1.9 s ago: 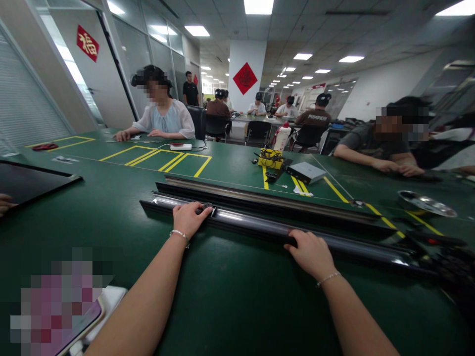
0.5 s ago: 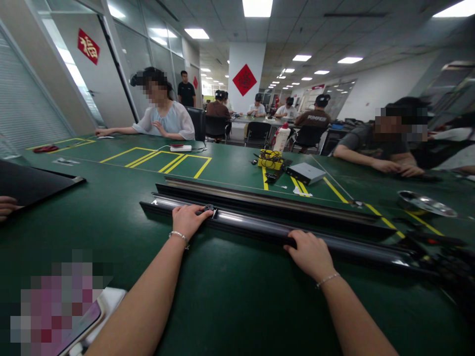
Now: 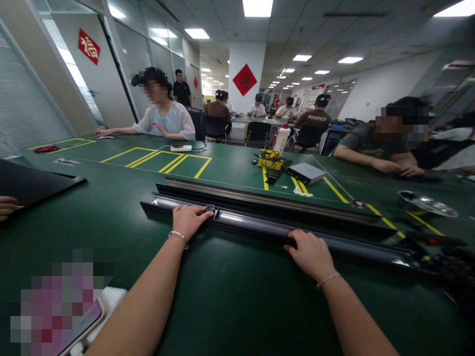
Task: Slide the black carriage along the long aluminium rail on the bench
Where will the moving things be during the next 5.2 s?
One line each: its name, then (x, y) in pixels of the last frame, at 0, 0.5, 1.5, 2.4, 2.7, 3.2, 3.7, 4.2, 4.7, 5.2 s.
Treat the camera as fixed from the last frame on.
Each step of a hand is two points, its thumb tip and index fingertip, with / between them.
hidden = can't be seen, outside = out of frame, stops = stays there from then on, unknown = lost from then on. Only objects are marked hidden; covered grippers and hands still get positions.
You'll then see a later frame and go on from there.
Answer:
left hand: (213, 212)/(208, 212) (214, 214)/(208, 211) (213, 214)/(210, 211) (213, 214)/(211, 211) (215, 215)/(213, 211) (216, 215)/(213, 211) (216, 215)/(214, 211) (218, 219)/(215, 212) stops

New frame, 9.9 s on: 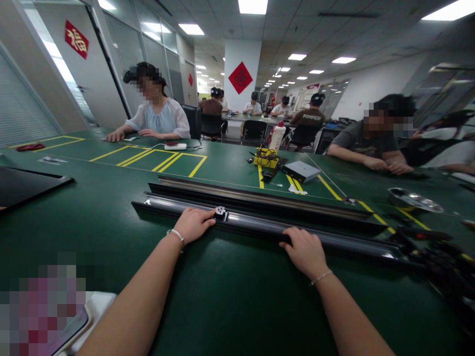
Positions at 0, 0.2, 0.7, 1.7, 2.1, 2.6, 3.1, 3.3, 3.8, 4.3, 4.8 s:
small black carriage: (221, 214) (221, 214) (222, 214) (224, 214) (226, 214) (226, 215) (227, 214) stops
left hand: (215, 221)/(218, 211) (217, 222)/(218, 211) (218, 222)/(218, 212) (217, 222)/(221, 212) (218, 222)/(222, 212) (225, 225)/(222, 213) (225, 225)/(222, 214) (224, 224)/(223, 215) (224, 224)/(223, 215) (224, 224)/(225, 214) (224, 224)/(227, 214)

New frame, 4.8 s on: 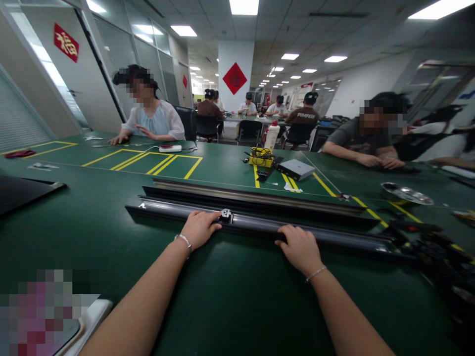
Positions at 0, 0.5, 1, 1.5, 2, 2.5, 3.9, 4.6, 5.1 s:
small black carriage: (226, 216) (228, 216) (227, 216) (230, 216) (231, 216) (233, 217) (235, 217) stops
left hand: (220, 225)/(223, 214) (220, 225)/(224, 215) (228, 227)/(225, 215) (227, 226)/(226, 215) (227, 226)/(227, 215) (226, 226)/(229, 216) (226, 225)/(231, 216) stops

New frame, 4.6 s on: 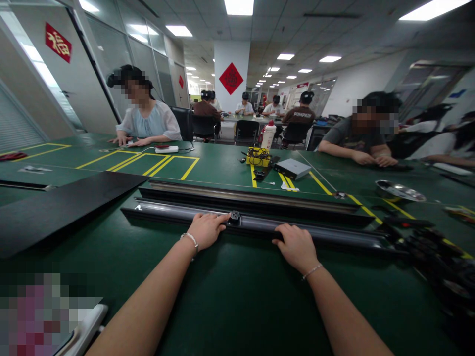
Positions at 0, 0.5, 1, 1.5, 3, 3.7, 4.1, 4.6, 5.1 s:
small black carriage: (235, 218) (235, 217) (237, 218) (237, 218) (239, 218) (241, 219) (243, 219) stops
left hand: (224, 226)/(230, 215) (224, 226)/(231, 216) (224, 226)/(233, 215) (229, 231)/(234, 216) (234, 229)/(235, 220) (233, 229)/(237, 220) stops

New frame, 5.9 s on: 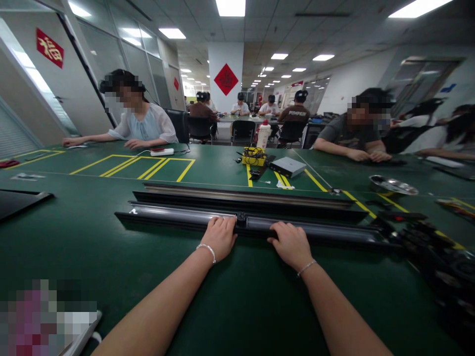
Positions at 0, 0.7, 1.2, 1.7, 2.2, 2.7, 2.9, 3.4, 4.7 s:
small black carriage: (241, 220) (243, 221) (244, 220) (245, 220) (246, 220) (248, 220) (249, 220) stops
left hand: (236, 234)/(237, 220) (235, 234)/(239, 223) (236, 234)/(240, 223) (236, 234)/(240, 223) (236, 233)/(241, 222) (235, 233)/(242, 222) (235, 233)/(242, 222) (235, 233)/(243, 222) (248, 232)/(247, 223)

